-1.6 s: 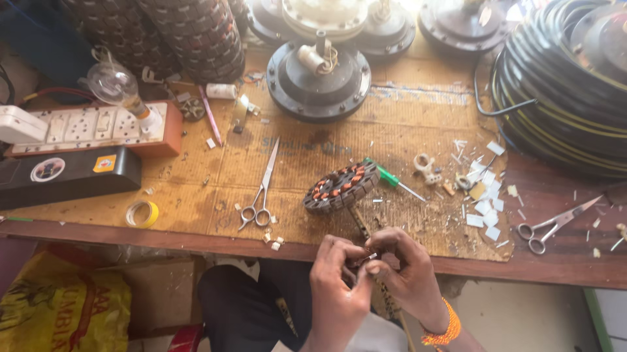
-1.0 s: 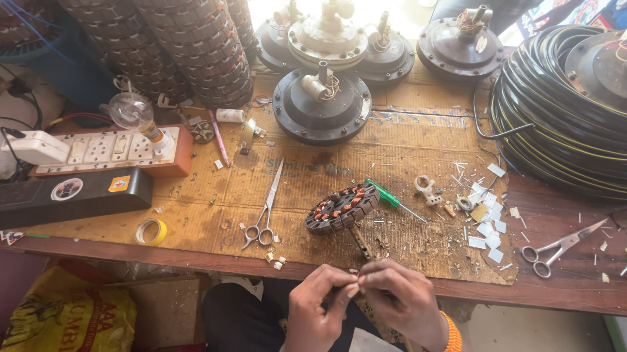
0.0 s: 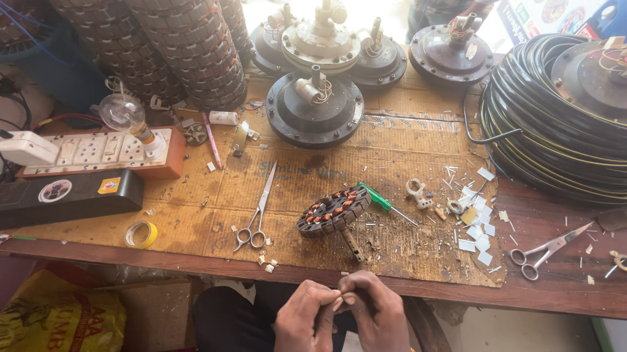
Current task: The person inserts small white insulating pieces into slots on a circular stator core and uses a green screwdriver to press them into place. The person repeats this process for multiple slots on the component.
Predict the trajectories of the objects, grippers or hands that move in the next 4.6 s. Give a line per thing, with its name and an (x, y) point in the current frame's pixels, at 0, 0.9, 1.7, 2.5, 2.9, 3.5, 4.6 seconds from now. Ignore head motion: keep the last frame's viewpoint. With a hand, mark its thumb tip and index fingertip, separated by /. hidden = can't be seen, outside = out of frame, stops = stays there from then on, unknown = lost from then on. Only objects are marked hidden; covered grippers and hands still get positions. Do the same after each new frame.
circular stator core with copper windings: (334, 212) (334, 212) (339, 219) (332, 205) (329, 203) (339, 199) (345, 192)
small white insulating piece: (342, 296) (348, 323) (456, 283) (358, 200) (352, 207) hidden (357, 202)
left hand: (340, 293)/(333, 296) (348, 330)/(336, 327) (339, 223)/(333, 195) (342, 215)/(340, 183) (336, 212)/(340, 193) (342, 206)/(347, 190) (350, 212)/(347, 203)
right hand: (345, 291)/(347, 286) (350, 319)/(352, 315) (460, 288)/(456, 277) (367, 201)/(366, 193) (363, 207)/(355, 203) (360, 203)/(357, 199) (368, 204)/(364, 196)

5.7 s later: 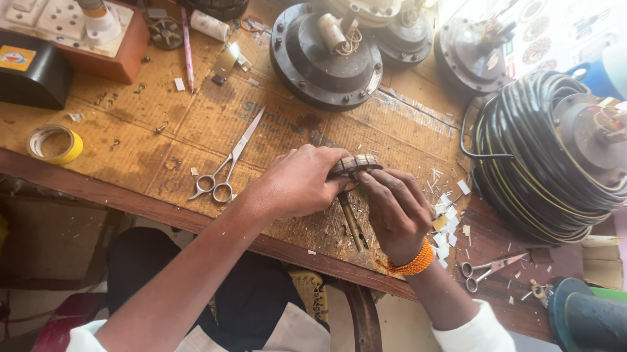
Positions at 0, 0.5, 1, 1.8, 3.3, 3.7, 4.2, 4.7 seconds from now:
circular stator core with copper windings: (353, 166) (355, 200) (352, 207) (360, 208) (371, 204) (364, 202) (380, 203) (380, 203)
left hand: (348, 182)/(349, 169) (348, 211)/(367, 182) (352, 227)/(347, 188) (358, 229)/(357, 194) (370, 221)/(363, 184) (361, 219)/(358, 196) (371, 225)/(377, 200) (361, 220)/(374, 195)
right hand: (369, 188)/(365, 173) (358, 212)/(377, 184) (350, 221)/(365, 187) (357, 223)/(375, 191) (373, 218)/(387, 190) (376, 216)/(384, 201) (398, 177)/(391, 162) (379, 190)/(358, 148)

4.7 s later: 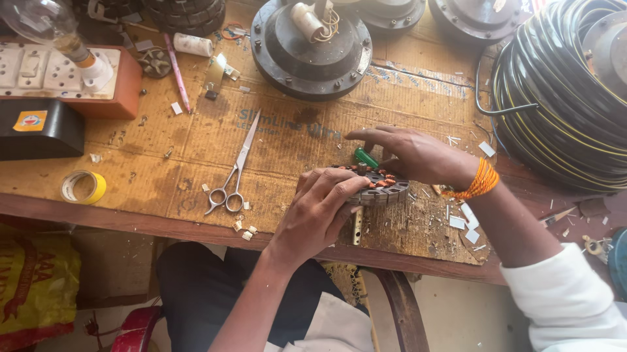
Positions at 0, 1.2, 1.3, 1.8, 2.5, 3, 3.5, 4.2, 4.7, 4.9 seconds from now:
green-handled screwdriver: (367, 159) (545, 213) (511, 236) (453, 228) (434, 239) (430, 233) (501, 214) (432, 203) (412, 212) (454, 214)
left hand: (359, 206)/(365, 180) (364, 208)/(374, 178) (363, 207)/(374, 179) (365, 210)/(377, 176) (371, 203)/(377, 176) (383, 205)/(374, 179) (380, 204)/(364, 186) (383, 207)/(365, 188) (380, 204)/(361, 188) (372, 207)/(357, 184)
right hand: (378, 171)/(347, 132) (535, 214)/(586, 196) (502, 234)/(560, 214) (442, 221)/(465, 219) (406, 225)/(421, 218) (409, 226)/(419, 216) (487, 209)/(575, 193) (416, 204)/(439, 180) (391, 209)/(399, 190) (435, 220)/(479, 183)

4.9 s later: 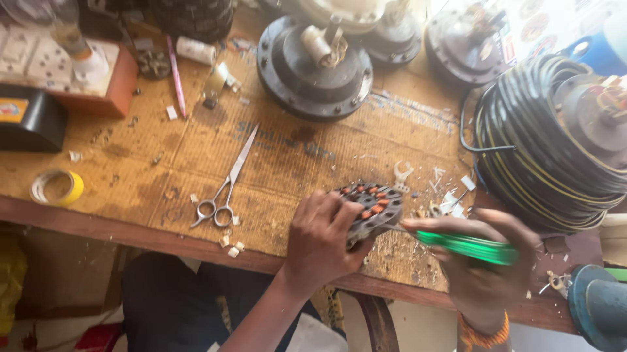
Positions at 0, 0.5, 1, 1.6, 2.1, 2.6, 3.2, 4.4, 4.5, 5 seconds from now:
circular stator core with copper windings: (367, 208) (381, 207) (366, 218) (364, 220) (366, 220) (366, 220) (368, 219) (365, 218) (368, 216) (362, 200)
green-handled screwdriver: (453, 243) (519, 252) (430, 265) (407, 264) (430, 275) (445, 255) (408, 269) (325, 171) stops
left hand: (369, 231)/(357, 208) (348, 215)/(367, 197) (353, 227)/(365, 198) (353, 218)/(367, 198) (357, 231)/(369, 202) (350, 231)/(367, 199) (351, 226)/(366, 200) (345, 228)/(355, 203) (346, 227)/(358, 202) (339, 220)/(354, 196)
right hand: (437, 249)/(480, 217) (522, 260)/(536, 244) (416, 265)/(439, 260) (380, 255)/(386, 245) (410, 270)/(419, 262) (432, 259)/(441, 247) (391, 256)/(399, 252) (371, 231)/(363, 202) (371, 227)/(364, 202) (373, 221)/(365, 196)

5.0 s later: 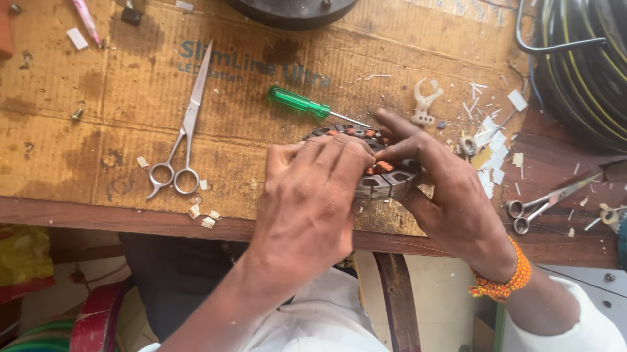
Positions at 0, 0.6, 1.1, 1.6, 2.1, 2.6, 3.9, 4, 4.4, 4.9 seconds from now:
circular stator core with copper windings: (376, 168) (383, 193) stops
steel scissors with broad blades: (551, 198) (551, 198) (551, 198) (551, 198) (544, 237) (541, 248) (426, 301) (422, 299) (447, 299) (559, 225)
small white insulating piece: hidden hidden (514, 208) (403, 304) (329, 274) (378, 318) (434, 270) (428, 267) (426, 262) (388, 293)
left hand: (342, 190)/(363, 158) (362, 245)/(344, 155) (364, 315)/(360, 293) (390, 309)/(394, 303) (326, 282)/(327, 261) (373, 318)/(382, 310) (432, 266)/(431, 260) (428, 263)/(427, 258) (427, 260)/(427, 257) (380, 294)/(381, 284)
right hand: (391, 185)/(380, 153) (524, 191)/(533, 177) (514, 214)/(519, 206) (472, 284)/(476, 266) (522, 269)/(526, 262) (540, 289)/(591, 268) outside/(388, 311) outside/(386, 314) (411, 351)/(402, 313) (527, 245)/(538, 225)

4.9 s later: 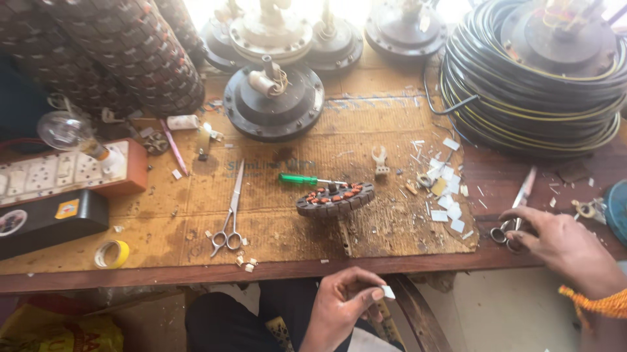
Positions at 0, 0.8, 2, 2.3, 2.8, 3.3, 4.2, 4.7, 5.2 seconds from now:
small white insulating piece: (388, 291) (358, 285) (343, 290) (345, 291) (343, 276) (340, 285) (336, 299) (336, 303) (337, 307)
left hand: (381, 292)/(382, 287) (351, 291)/(353, 287) (342, 289)/(336, 290) (347, 291)/(342, 284) (343, 276)/(343, 273) (342, 297)/(342, 292) (335, 299)/(330, 291) (334, 290)/(333, 283) (339, 312)/(333, 298)
right hand: (513, 235)/(518, 218) (367, 291)/(365, 282) (350, 288)/(350, 282) (353, 284)/(356, 281) (353, 279)/(349, 271) (348, 307)/(356, 295) (343, 301)/(345, 291) (343, 290)/(347, 283) (346, 305)/(348, 300)

